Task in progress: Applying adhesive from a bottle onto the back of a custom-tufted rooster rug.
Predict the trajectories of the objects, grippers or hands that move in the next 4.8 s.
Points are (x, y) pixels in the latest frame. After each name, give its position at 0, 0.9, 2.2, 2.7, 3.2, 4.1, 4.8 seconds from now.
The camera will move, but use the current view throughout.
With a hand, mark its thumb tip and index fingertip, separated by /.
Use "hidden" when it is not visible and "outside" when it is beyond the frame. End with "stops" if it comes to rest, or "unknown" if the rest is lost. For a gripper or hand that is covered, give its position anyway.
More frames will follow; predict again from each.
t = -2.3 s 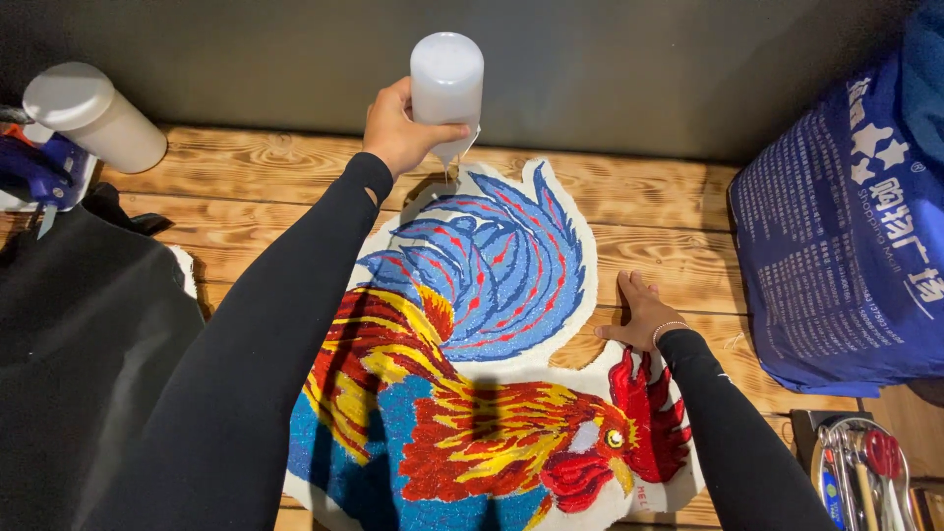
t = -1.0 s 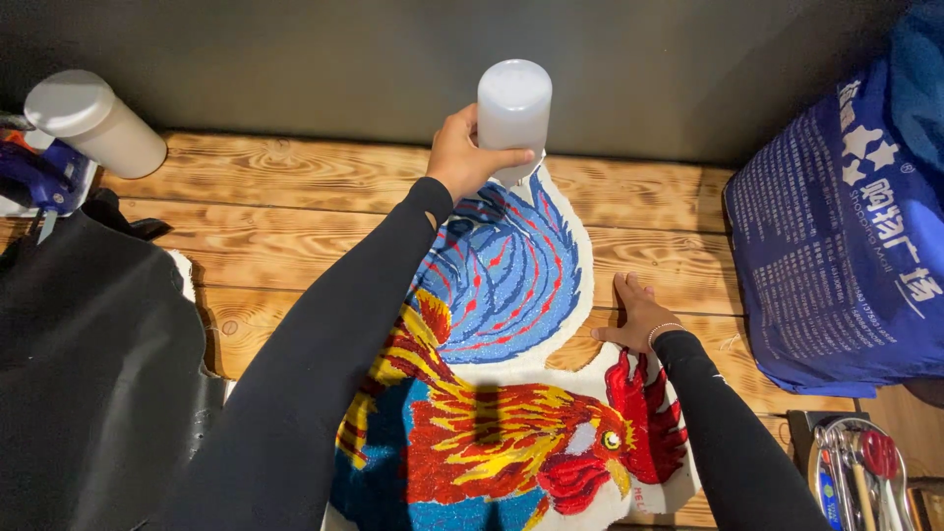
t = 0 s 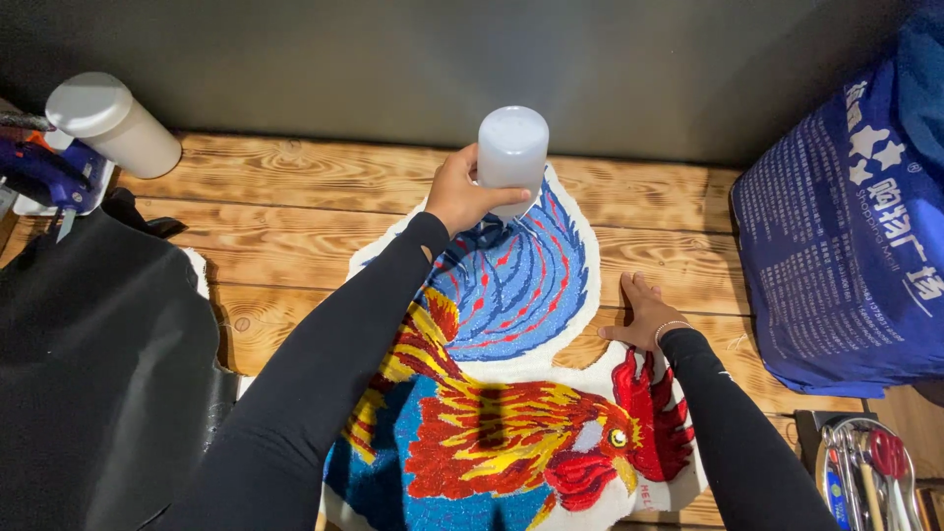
translucent white squeeze bottle: (512, 159) (488, 152) (401, 154) (437, 157) (465, 158) (493, 180) (472, 202)
left hand: (525, 195)/(512, 155) (502, 189)/(488, 150) (419, 190)/(401, 152) (454, 194)/(437, 155) (476, 195)/(461, 157) (501, 216)/(491, 175) (481, 238)/(470, 198)

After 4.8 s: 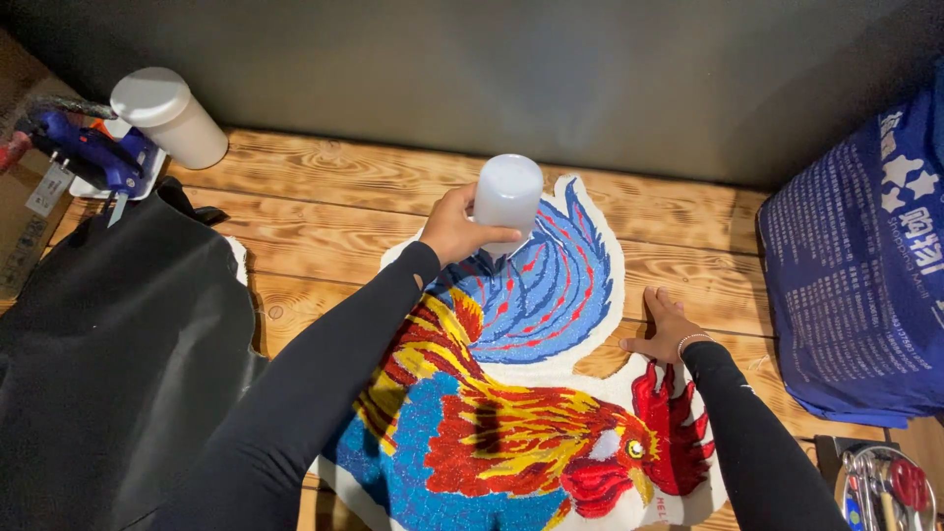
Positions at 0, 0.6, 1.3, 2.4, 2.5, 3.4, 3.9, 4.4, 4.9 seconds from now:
translucent white squeeze bottle: (507, 202) (516, 210) (537, 238) (510, 258) (516, 263) (498, 285) (481, 264) (479, 242) (473, 260)
left hand: (515, 237)/(505, 198) (526, 246)/(516, 207) (544, 275)/(534, 232) (520, 297)/(514, 251) (522, 303)/(517, 256) (506, 326)/(502, 279) (489, 305)/(483, 262) (487, 283)/(479, 237) (482, 302)/(474, 255)

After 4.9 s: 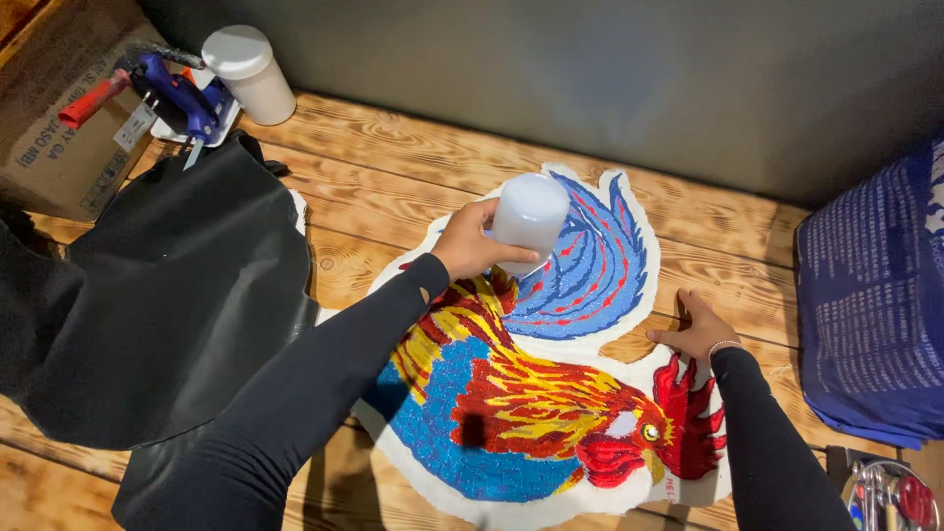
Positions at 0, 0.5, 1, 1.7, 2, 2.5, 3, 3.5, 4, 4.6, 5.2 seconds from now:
translucent white squeeze bottle: (528, 221) (553, 240) (573, 254) (613, 265) (606, 262) (625, 275) (681, 272) (650, 242) (666, 222) (655, 197) (659, 174)
left hand: (533, 259)/(528, 217) (553, 284)/(553, 237) (564, 301)/(574, 244) (400, 243)/(395, 224) (378, 246)/(377, 257) (386, 249)/(385, 253) (398, 248)/(391, 260) stops
right hand: (648, 338)/(686, 290) (559, 304)/(575, 231) (552, 311)/(574, 233) (576, 282)/(597, 260) (565, 280)/(586, 262) (582, 293)/(607, 271) (635, 283)/(665, 269) (608, 254)/(633, 241) (622, 235)/(648, 221) (612, 210)/(637, 197) (618, 189)/(641, 175)

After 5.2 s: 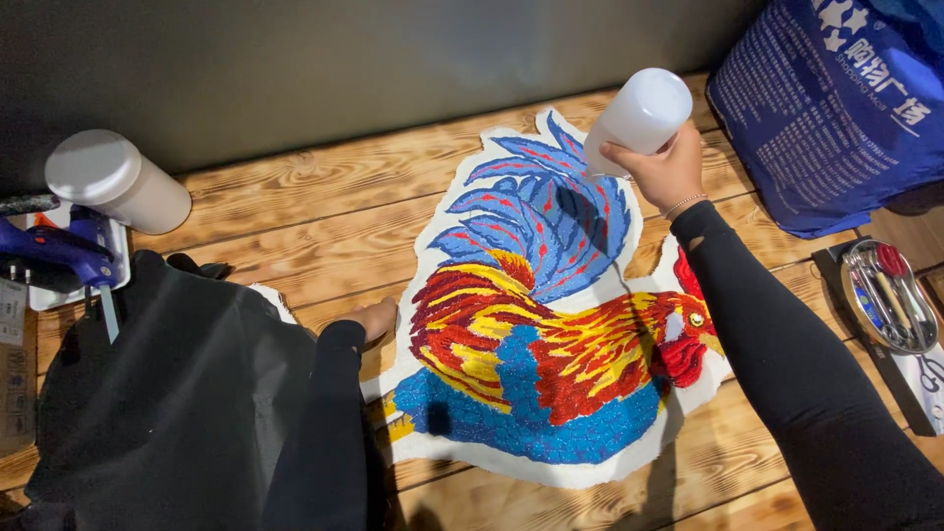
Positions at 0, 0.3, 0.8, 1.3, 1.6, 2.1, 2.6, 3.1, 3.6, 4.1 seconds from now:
translucent white squeeze bottle: (639, 121) (624, 118) (612, 105) (585, 128) (562, 131) (562, 176) (550, 164) (526, 164) (499, 167) (485, 167)
right hand: (606, 150)/(619, 128) (593, 146)/(606, 122) (581, 135)/(596, 109) (558, 158)/(567, 134) (535, 163)/(546, 141) (540, 209)/(549, 173) (526, 197)/(536, 173) (502, 196)/(511, 170) (478, 199)/(487, 169) (466, 200)/(474, 173)

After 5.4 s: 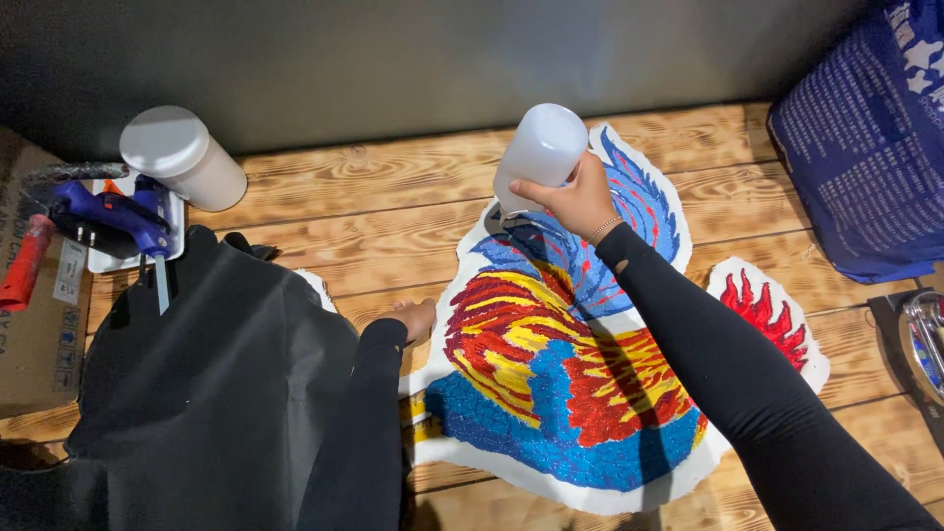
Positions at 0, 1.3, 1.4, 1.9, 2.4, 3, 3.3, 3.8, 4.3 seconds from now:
translucent white squeeze bottle: (541, 156) (599, 193) (601, 194) (611, 205) (621, 228) (614, 245) (600, 265) (566, 270) (543, 289)
left hand: (430, 301)/(413, 307) (422, 300)/(420, 324) (422, 300)/(421, 325) (415, 296)/(433, 323) (423, 303)/(423, 330) (425, 306)/(422, 329) (410, 293)/(430, 318) (418, 300)/(408, 314) (412, 294)/(428, 318)
right hand: (516, 188)/(526, 164) (575, 225)/(582, 198) (576, 227)/(584, 200) (584, 237)/(595, 209) (595, 260)/(604, 233) (588, 276)/(598, 245) (574, 293)/(584, 262) (540, 304)/(550, 266) (518, 325)/(528, 278)

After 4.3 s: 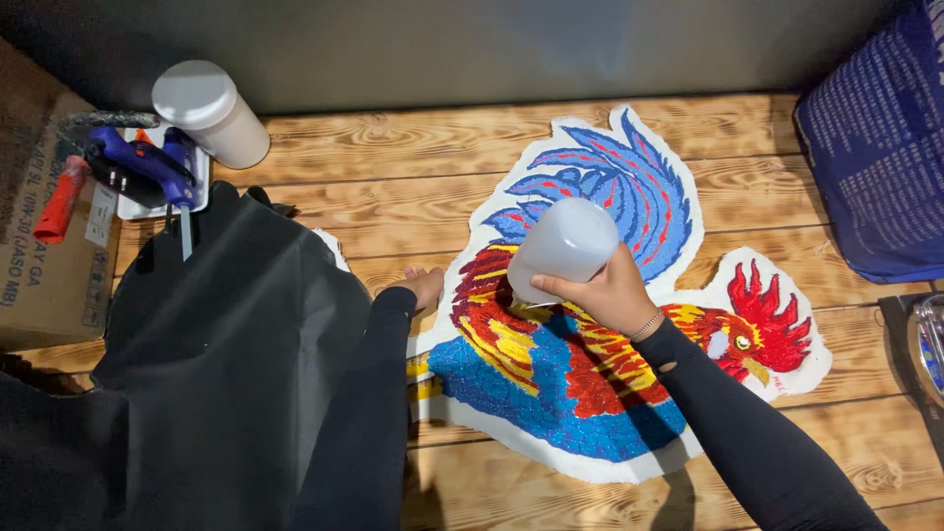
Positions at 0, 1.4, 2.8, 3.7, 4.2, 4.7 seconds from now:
translucent white squeeze bottle: (563, 251) (531, 211) (602, 282) (680, 281) (711, 349) (808, 397)
left hand: (431, 262)/(443, 287) (515, 267)/(525, 204) (578, 338)/(582, 273) (652, 343)/(664, 271) (684, 409)/(683, 338) (772, 461)/(777, 375)
right hand: (537, 283)/(549, 241) (513, 252)/(520, 210) (579, 327)/(582, 272) (650, 326)/(663, 270) (688, 398)/(692, 340) (788, 454)/(786, 392)

